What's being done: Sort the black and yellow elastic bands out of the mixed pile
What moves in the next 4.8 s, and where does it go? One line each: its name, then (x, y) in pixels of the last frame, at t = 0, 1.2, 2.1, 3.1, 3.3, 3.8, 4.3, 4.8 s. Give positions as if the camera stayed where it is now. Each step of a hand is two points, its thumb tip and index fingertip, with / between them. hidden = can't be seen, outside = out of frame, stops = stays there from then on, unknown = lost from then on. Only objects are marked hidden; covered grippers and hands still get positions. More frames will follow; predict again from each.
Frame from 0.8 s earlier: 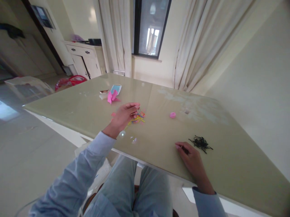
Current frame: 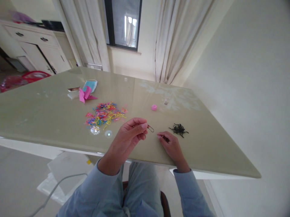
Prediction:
black elastic band: (150, 128) (182, 125) hidden hidden hidden hidden hidden hidden
left hand: (148, 125)/(145, 122) (179, 123)/(181, 124) (132, 134)/(136, 134) (131, 130)/(133, 134) (132, 130)/(133, 134) (132, 131)/(133, 135) (133, 129)/(134, 133) (132, 128)/(133, 133)
right hand: (160, 136)/(158, 136) (160, 138)/(157, 139) (159, 130)/(157, 132) (109, 106)/(107, 106) (107, 106)/(108, 107) (110, 104)/(110, 107) (110, 102)/(110, 104) (108, 104)/(111, 104)

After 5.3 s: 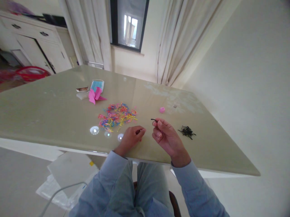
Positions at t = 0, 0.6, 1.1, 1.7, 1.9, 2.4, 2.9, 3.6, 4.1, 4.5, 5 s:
black elastic band: (153, 120) (193, 133) (194, 132) hidden hidden hidden hidden hidden hidden hidden hidden
left hand: (145, 129)/(145, 135) (146, 129)/(144, 135) (146, 129)/(143, 134) (145, 129)/(143, 134) (146, 128)/(144, 133) (118, 106)/(119, 106) (117, 108)/(116, 110) (115, 107)/(115, 108) (117, 108)/(116, 108) (117, 106)/(115, 108) (116, 104)/(115, 106)
right hand: (159, 123)/(157, 120) (196, 138)/(195, 134) (196, 132)/(194, 131) (178, 132)/(175, 130) (172, 132)/(169, 130) (171, 136)/(168, 136) stops

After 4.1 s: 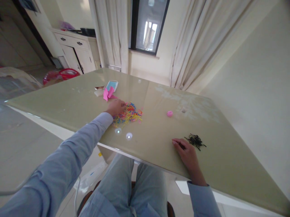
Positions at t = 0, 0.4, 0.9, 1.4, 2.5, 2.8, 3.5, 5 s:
black elastic band: hidden hidden hidden (138, 110) (201, 134) (195, 136) hidden hidden
left hand: (125, 106)/(125, 107) (126, 105)/(124, 107) (124, 103)/(124, 105) (136, 111)/(132, 117) (199, 132)/(194, 136) (194, 134)/(193, 137) (163, 134)/(164, 135) (143, 133)/(148, 133)
right hand: (174, 141)/(172, 141) (174, 141)/(172, 141) (174, 141)/(172, 141) (174, 142)/(172, 141) (175, 143)/(171, 142) (175, 143)/(171, 145) (174, 143)/(171, 142) (130, 106)/(130, 109)

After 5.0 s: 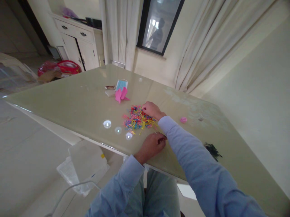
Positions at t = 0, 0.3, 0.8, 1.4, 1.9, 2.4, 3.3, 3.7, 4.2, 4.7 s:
black elastic band: hidden hidden hidden (157, 115) (188, 131) (213, 152) (216, 150) hidden hidden hidden
left hand: (162, 141)/(167, 141) (162, 141)/(167, 140) (162, 140)/(166, 139) (161, 139)/(166, 139) (163, 138)/(164, 139) (164, 138)/(163, 138) (164, 139)/(162, 138) (163, 139)/(163, 138) (157, 130)/(155, 127) (135, 118)/(136, 117)
right hand: (144, 110)/(143, 112) (145, 111)/(144, 112) (149, 113)/(147, 113) (156, 115)/(155, 113) (190, 134)/(187, 125) (217, 154)/(211, 147) (218, 151)/(217, 147) (192, 151)/(188, 146) (190, 150)/(184, 149) (189, 150)/(184, 149)

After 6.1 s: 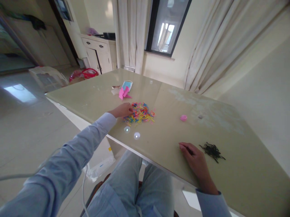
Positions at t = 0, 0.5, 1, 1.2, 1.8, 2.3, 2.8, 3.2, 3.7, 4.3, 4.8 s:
black elastic band: hidden hidden hidden hidden hidden hidden hidden hidden (137, 107) (140, 107) (157, 126)
left hand: (133, 113)/(132, 114) (130, 111)/(132, 111) (132, 112)/(133, 112) (131, 113)/(132, 113) (134, 115)/(133, 115) (133, 114)/(131, 116) (133, 114)/(131, 116) (134, 114)/(130, 115) (137, 107)/(136, 109) (141, 108)/(139, 108) (157, 127)/(156, 125)

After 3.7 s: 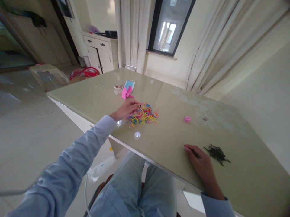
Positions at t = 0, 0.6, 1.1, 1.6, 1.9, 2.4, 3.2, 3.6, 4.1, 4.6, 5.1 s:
black elastic band: (140, 107) (144, 108) (163, 127) (189, 139) (217, 146) (225, 148) hidden hidden hidden hidden hidden
left hand: (141, 107)/(139, 109) (145, 108)/(143, 108) (163, 129)/(161, 126) (191, 142)/(187, 137) (220, 149)/(214, 144) (223, 148)/(226, 149) (179, 138)/(179, 138) (164, 138)/(166, 139) (164, 138)/(168, 138) stops
right hand: (186, 148)/(184, 147) (186, 148)/(184, 147) (187, 148)/(183, 147) (186, 148)/(181, 148) (184, 149)/(181, 151) (182, 153)/(177, 150) (184, 150)/(180, 149) (183, 145)/(180, 145) (150, 108)/(148, 107) (150, 112)/(147, 110) (155, 109)/(152, 107)

